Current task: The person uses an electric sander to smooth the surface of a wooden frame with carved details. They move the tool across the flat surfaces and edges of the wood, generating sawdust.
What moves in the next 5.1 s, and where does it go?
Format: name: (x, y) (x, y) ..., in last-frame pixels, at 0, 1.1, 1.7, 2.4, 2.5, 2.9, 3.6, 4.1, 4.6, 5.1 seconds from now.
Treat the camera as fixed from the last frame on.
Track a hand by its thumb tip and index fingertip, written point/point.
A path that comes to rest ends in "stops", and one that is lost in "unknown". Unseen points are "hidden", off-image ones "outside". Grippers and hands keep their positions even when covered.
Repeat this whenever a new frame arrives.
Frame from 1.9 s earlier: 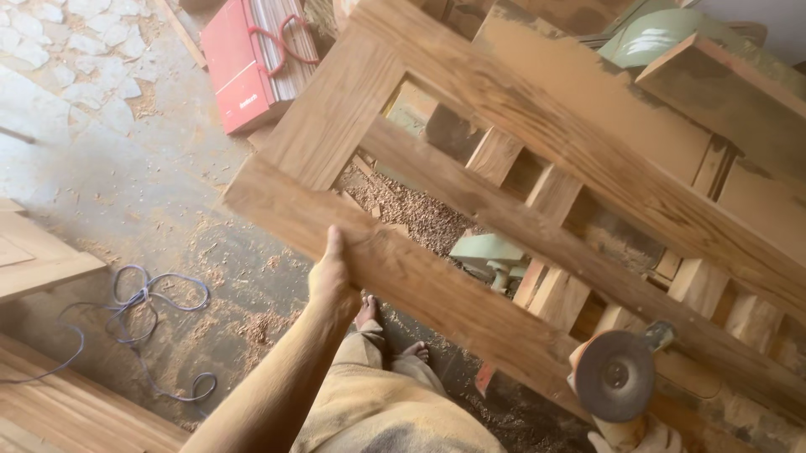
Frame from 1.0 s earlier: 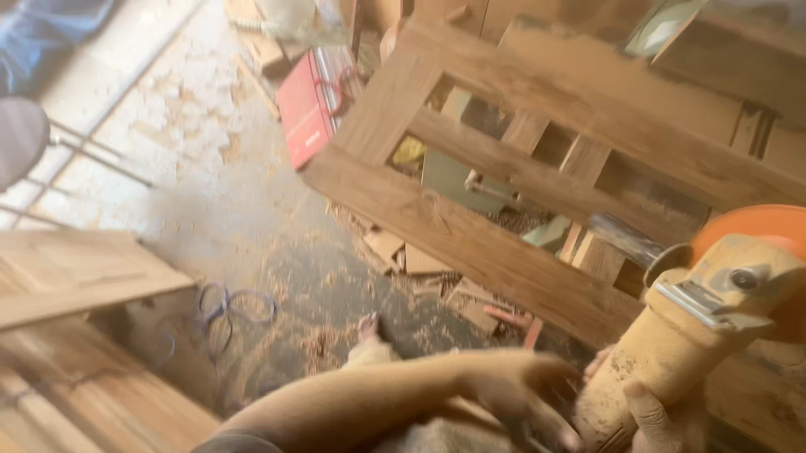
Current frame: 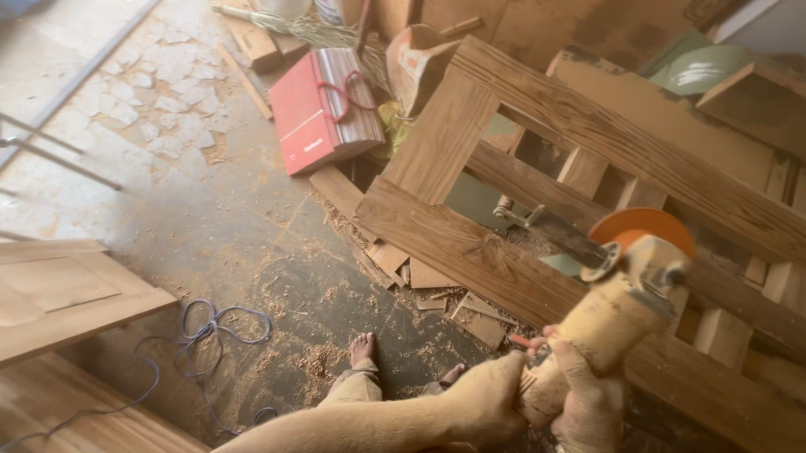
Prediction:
electric sander with orange disc: (604, 321) (413, 244) (539, 324) (493, 316) (458, 290) (407, 255) (444, 286) (531, 350) (614, 414) outside
left hand: (539, 420)/(531, 384) (370, 208)/(373, 202) (487, 285)/(507, 266) (440, 279)/(452, 264) (405, 259)/(416, 239) (364, 224)/(367, 208) (403, 248)/(407, 232) (496, 306)/(503, 286) (581, 365)/(597, 342) (660, 417)/(677, 393)
right hand: (562, 342)/(564, 324) (415, 260)/(402, 266) (545, 350)/(515, 346) (508, 342)/(485, 346) (473, 314)/(450, 318) (421, 274)/(407, 282) (454, 309)/(436, 306) (540, 378)/(513, 369) (626, 446)/(586, 428) outside

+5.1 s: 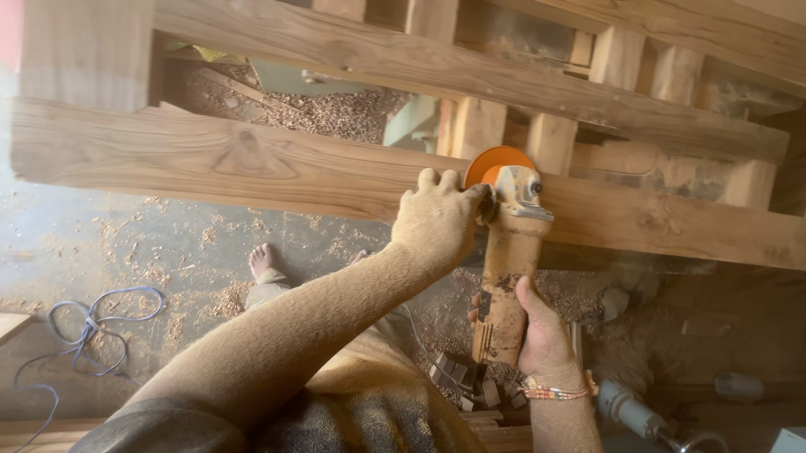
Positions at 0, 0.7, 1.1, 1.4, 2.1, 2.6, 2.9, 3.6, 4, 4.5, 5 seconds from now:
electric sander with orange disc: (511, 254) (590, 270) (421, 246) (233, 225) (121, 235) (377, 262) (516, 275) (277, 221) (107, 206) (107, 120) outside
left hand: (462, 220)/(476, 189) (564, 239)/(565, 213) (360, 219)/(374, 187) (157, 204)/(168, 195) (40, 225)/(50, 207) (306, 241)/(323, 208) (475, 249)/(477, 227) (195, 198)/(207, 178) (21, 214)/(19, 188) (8, 125)/(21, 104) outside
right hand: (526, 279)/(492, 276) (609, 293)/(561, 288) (444, 269)/(415, 274) (255, 242)/(250, 252) (138, 254)/(151, 258) (402, 289)/(380, 288) (542, 300)/(501, 300) (312, 239)/(299, 248) (143, 212)/(162, 227) (147, 128)/(171, 154) outside/(140, 29)

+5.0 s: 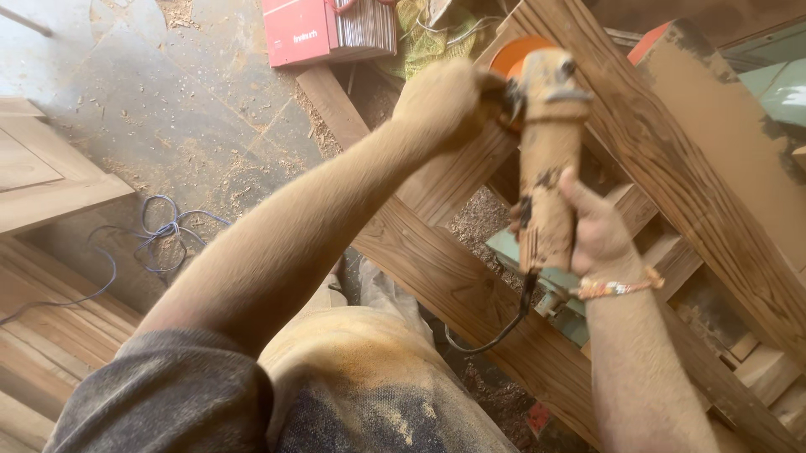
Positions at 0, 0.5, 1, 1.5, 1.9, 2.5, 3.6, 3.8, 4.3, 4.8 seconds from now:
electric sander with orange disc: (548, 148) (526, 189) (457, 254) (562, 166) (583, 119) (428, 236) (497, 220) (448, 284) (399, 332) outside
left hand: (502, 107)/(504, 103) (470, 142)/(474, 140) (395, 234)/(402, 207) (514, 110)/(523, 108) (538, 61)/(532, 63) (360, 232)/(366, 203) (449, 178)/(448, 171) (390, 256)/(400, 235) (346, 307)/(356, 282) (526, 415)/(539, 401)
right hand: (565, 171)/(528, 187) (538, 213)/(506, 220) (479, 288)/(456, 275) (576, 195)/(538, 203) (602, 132)/(561, 145) (450, 270)/(436, 266) (510, 253)/(481, 248) (461, 324)/(440, 308) (410, 372)/(395, 348) outside

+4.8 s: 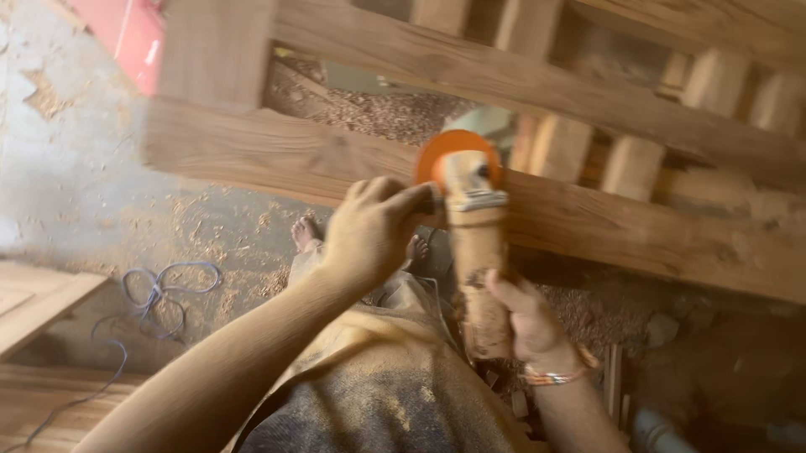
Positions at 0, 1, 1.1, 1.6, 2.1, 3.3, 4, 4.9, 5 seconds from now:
electric sander with orange disc: (476, 242) (568, 231) (569, 212) (578, 197) (552, 315) (618, 230) (600, 303) (383, 135) (383, 133)
left hand: (417, 212)/(426, 194) (535, 187)/(535, 189) (531, 163)/(543, 159) (545, 151)/(555, 143) (519, 285)/(534, 256) (605, 189)/(612, 170) (590, 260)/(597, 246) (333, 95)/(334, 87) (337, 90)/(336, 82)
right hand: (494, 274)/(465, 274) (577, 258)/(538, 259) (577, 237)/(537, 241) (589, 225)/(542, 227) (552, 353)/(520, 338) (633, 251)/(580, 241) (603, 329)/(556, 310) (392, 178)/(370, 173) (399, 173)/(376, 173)

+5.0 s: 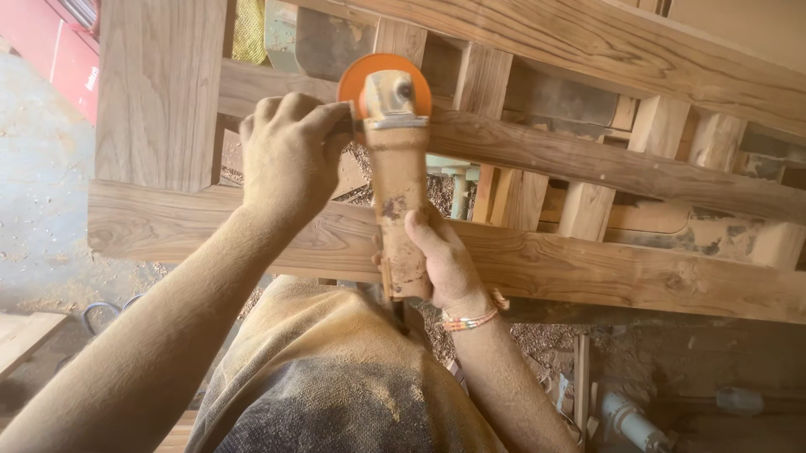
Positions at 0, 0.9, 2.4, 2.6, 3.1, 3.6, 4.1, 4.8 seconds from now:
electric sander with orange disc: (398, 170) (511, 206) (588, 241) (542, 229) (438, 135) (432, 88) (442, 206) (531, 84)
left hand: (349, 126)/(348, 117) (472, 174)/(480, 140) (547, 206)/(559, 179) (495, 194)/(508, 178) (378, 114)/(379, 99) (378, 58)/(380, 62) (382, 194)/(387, 162) (477, 51)/(481, 52)
right hand: (416, 214)/(389, 207) (527, 226)/(491, 233) (604, 272)/(562, 275) (558, 259)/(525, 262) (462, 157)/(434, 181) (455, 116)/(431, 142) (470, 247)/(448, 245) (547, 107)/(514, 125)

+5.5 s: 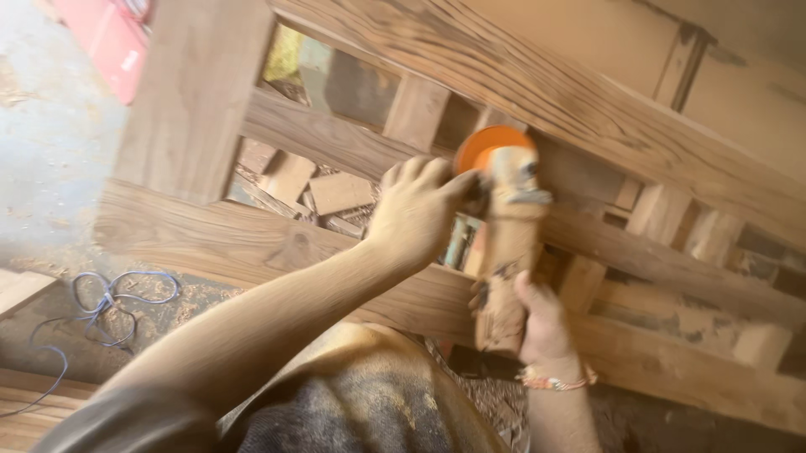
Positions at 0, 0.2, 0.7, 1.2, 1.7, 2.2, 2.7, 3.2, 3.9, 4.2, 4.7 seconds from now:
electric sander with orange disc: (510, 237) (537, 191) (332, 97) (214, 62) (319, 109) (480, 157) (575, 193) (358, 93) (168, 12) (265, 31) (511, 106)
left hand: (439, 209)/(471, 179) (498, 154)/(510, 115) (258, 60)/(278, 27) (147, 12)/(148, 2) (268, 64)/(267, 55) (429, 102)/(443, 95) (552, 141)/(561, 121) (296, 43)/(312, 26) outside outside (469, 52)/(478, 29)
right hand: (521, 274)/(489, 268) (542, 222)/(514, 216) (340, 121)/(313, 136) (221, 82)/(220, 102) (331, 140)/(315, 148) (495, 187)/(456, 191) (596, 211)/(548, 210) (369, 105)/(346, 124) (174, 21)/(182, 60) (279, 45)/(263, 74) (531, 127)/(484, 135)

